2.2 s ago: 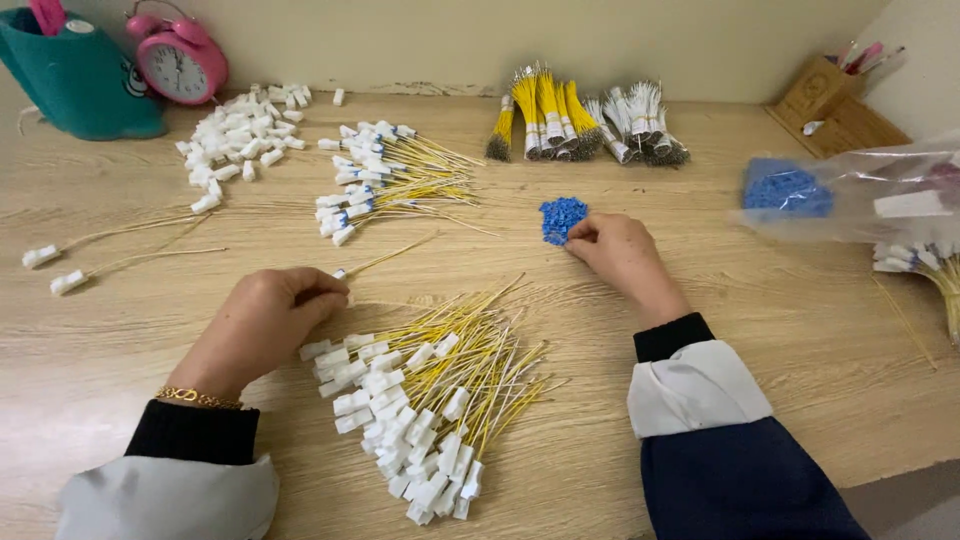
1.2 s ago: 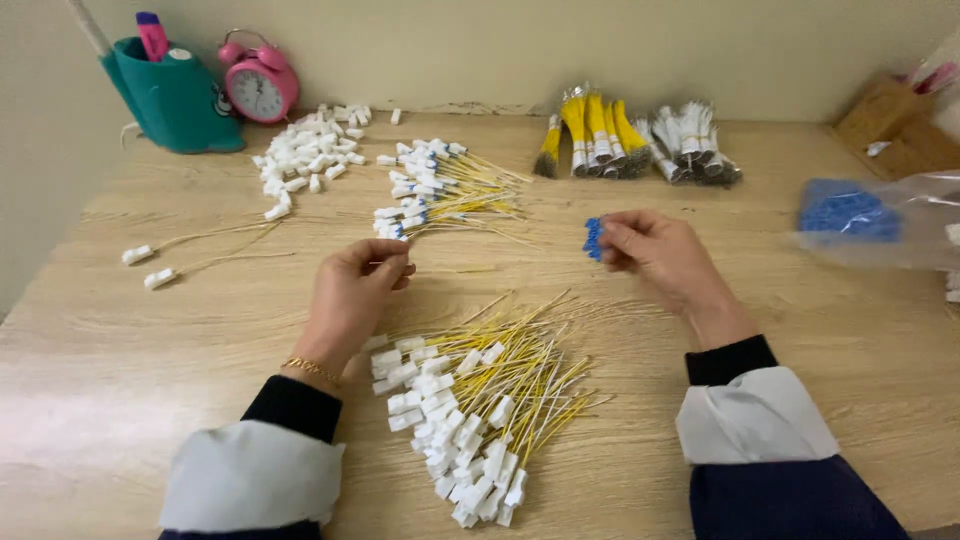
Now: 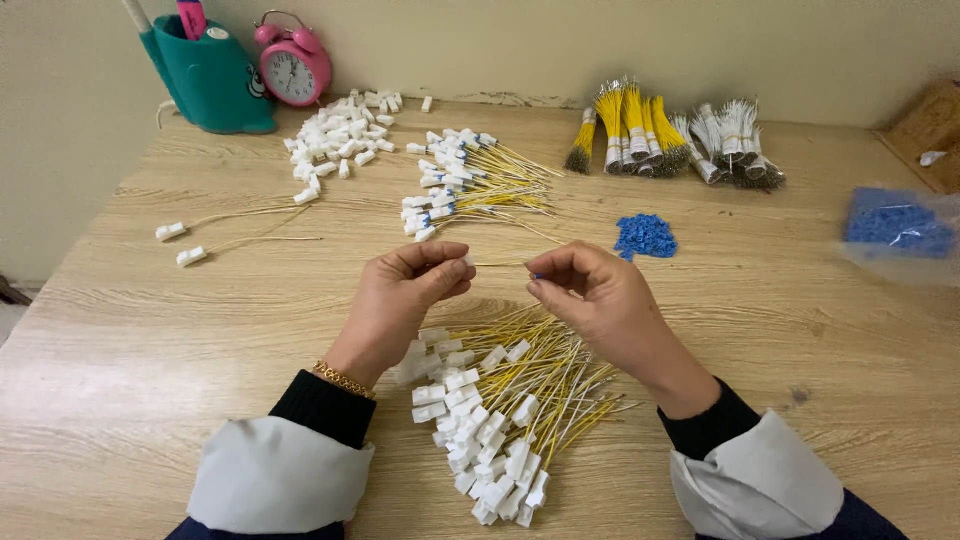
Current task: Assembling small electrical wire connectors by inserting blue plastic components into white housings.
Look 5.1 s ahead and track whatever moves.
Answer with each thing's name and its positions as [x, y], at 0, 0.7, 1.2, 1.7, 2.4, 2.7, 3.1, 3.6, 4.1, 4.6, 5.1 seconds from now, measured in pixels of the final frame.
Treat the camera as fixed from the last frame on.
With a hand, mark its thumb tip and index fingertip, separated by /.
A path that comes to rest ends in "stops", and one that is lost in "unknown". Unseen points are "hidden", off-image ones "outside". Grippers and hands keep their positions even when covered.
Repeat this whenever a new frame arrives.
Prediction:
white connector with yellow and white wires: [468, 262] [497, 280] [497, 291] [498, 286] [502, 295] [504, 299] [503, 300] [444, 257] [430, 262] [416, 267] [416, 267]
small blue plastic insert: [534, 276] [516, 281] [506, 290] [509, 292] [513, 295] [512, 299] [509, 301] [450, 255] hidden hidden hidden
white connector with yellow and white wires: hidden hidden hidden hidden hidden hidden hidden hidden [428, 296] [400, 231] [445, 262]
left hand: [467, 263]/[466, 249] [490, 283]/[491, 269] [506, 291]/[499, 278] [505, 293]/[494, 275] [494, 289]/[493, 280] [499, 294]/[494, 292] [503, 296]/[497, 293] [445, 258]/[441, 241] [438, 246]/[457, 263] [390, 221]/[403, 219] [439, 263]/[451, 247]
right hand: [532, 293]/[531, 269] [516, 288]/[515, 261] [507, 295]/[501, 269] [507, 299]/[499, 282] [515, 298]/[504, 285] [514, 302]/[501, 296] [516, 299]/[502, 297] [480, 329]/[478, 320] [499, 298]/[496, 300] [527, 334]/[531, 322] [630, 266]/[639, 264]

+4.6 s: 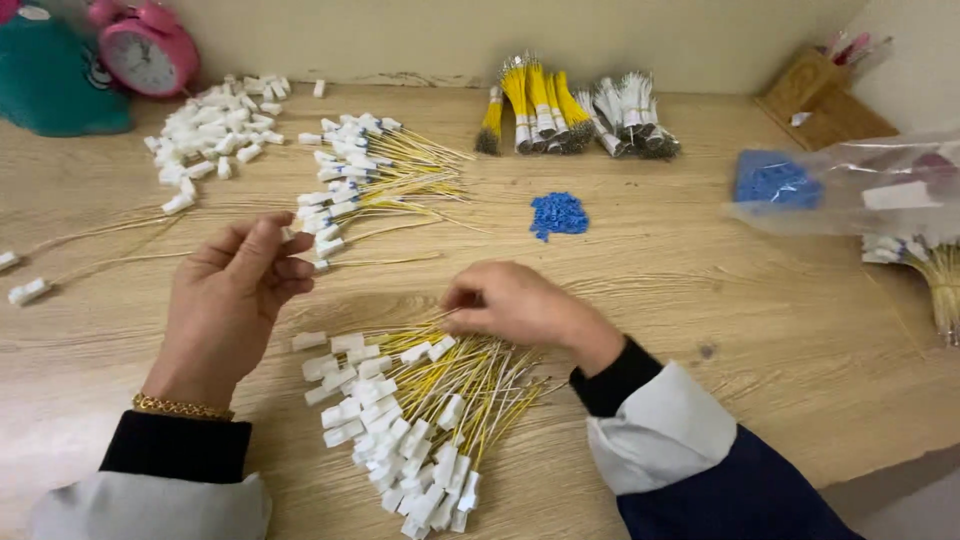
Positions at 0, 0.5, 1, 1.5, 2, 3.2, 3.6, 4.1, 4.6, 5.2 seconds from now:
white connector with yellow and white wires: [286, 234] [346, 262] [367, 272] [373, 274] [376, 275] [398, 284] [401, 285] [401, 288] [404, 293] [348, 260]
small blue plastic insert: hidden hidden hidden [477, 261] [473, 259] [410, 282] [412, 280] [412, 286] [413, 291] [356, 258]
left hand: [271, 224]/[290, 220] [339, 265]/[351, 245] [357, 275]/[368, 254] [362, 277]/[374, 259] [366, 277]/[379, 262] [388, 288]/[400, 271] [391, 289]/[401, 273] [388, 288]/[401, 273] [399, 294]/[407, 281] [351, 263]/[351, 247]
right hand: [442, 328]/[448, 314] [544, 244]/[553, 241] [506, 235]/[498, 226] [484, 266]/[466, 247] [481, 255]/[467, 244] [405, 289]/[403, 273] [409, 289]/[412, 272] [409, 292]/[409, 278] [408, 293]/[410, 288] [399, 307]/[391, 301]

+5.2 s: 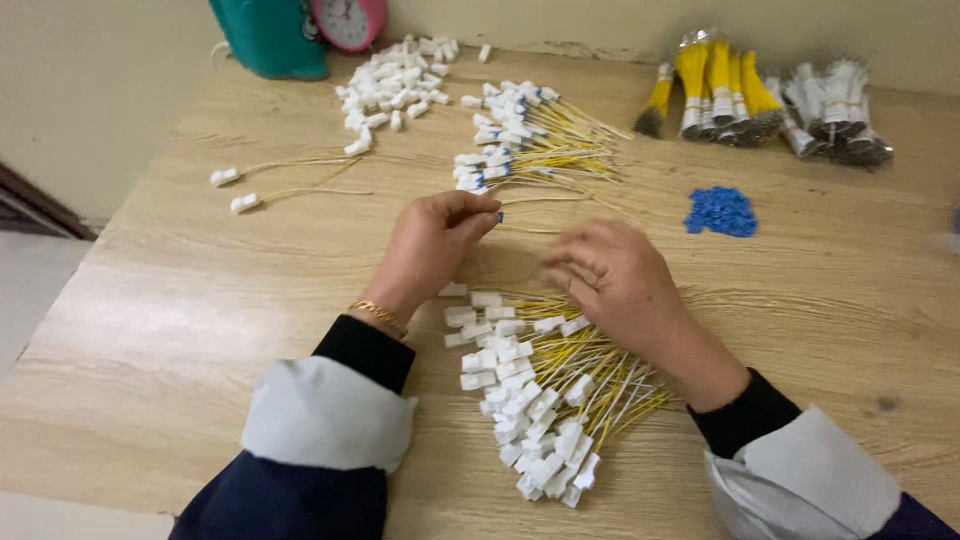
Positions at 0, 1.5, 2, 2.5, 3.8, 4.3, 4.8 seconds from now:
white connector with yellow and white wires: hidden [495, 230] [540, 223] [538, 228] [541, 224] [549, 227] [562, 234]
small blue plastic insert: hidden hidden hidden hidden [650, 210] [613, 231] [594, 231]
left hand: [495, 221]/[497, 206] [501, 238]/[499, 218] [545, 225]/[544, 204] [534, 232]/[539, 212] [537, 227]/[541, 208] [543, 231]/[549, 213] [556, 236]/[560, 220]
right hand: [541, 270]/[534, 263] [697, 238]/[695, 227] [689, 233]/[692, 233] [690, 239]/[690, 232] [652, 215]/[662, 214] [617, 234]/[610, 218] [591, 247]/[596, 223]

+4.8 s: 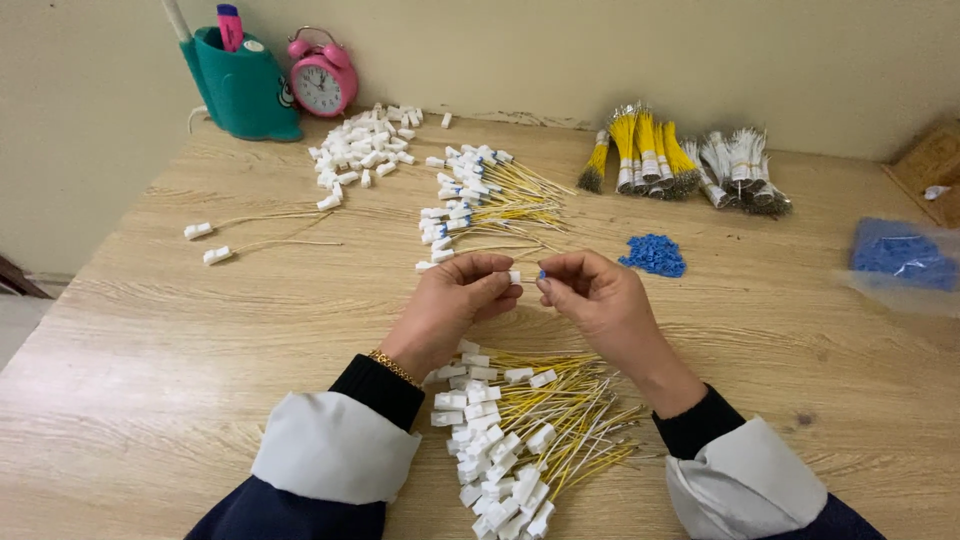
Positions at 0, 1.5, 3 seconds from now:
white connector with yellow and white wires: [514, 278] [527, 287] [445, 256]
left hand: [509, 280]/[512, 265] [522, 289]/[521, 282] [470, 266]/[469, 237]
right hand: [539, 288]/[542, 267] [530, 291]/[533, 280] [507, 364]/[505, 360]

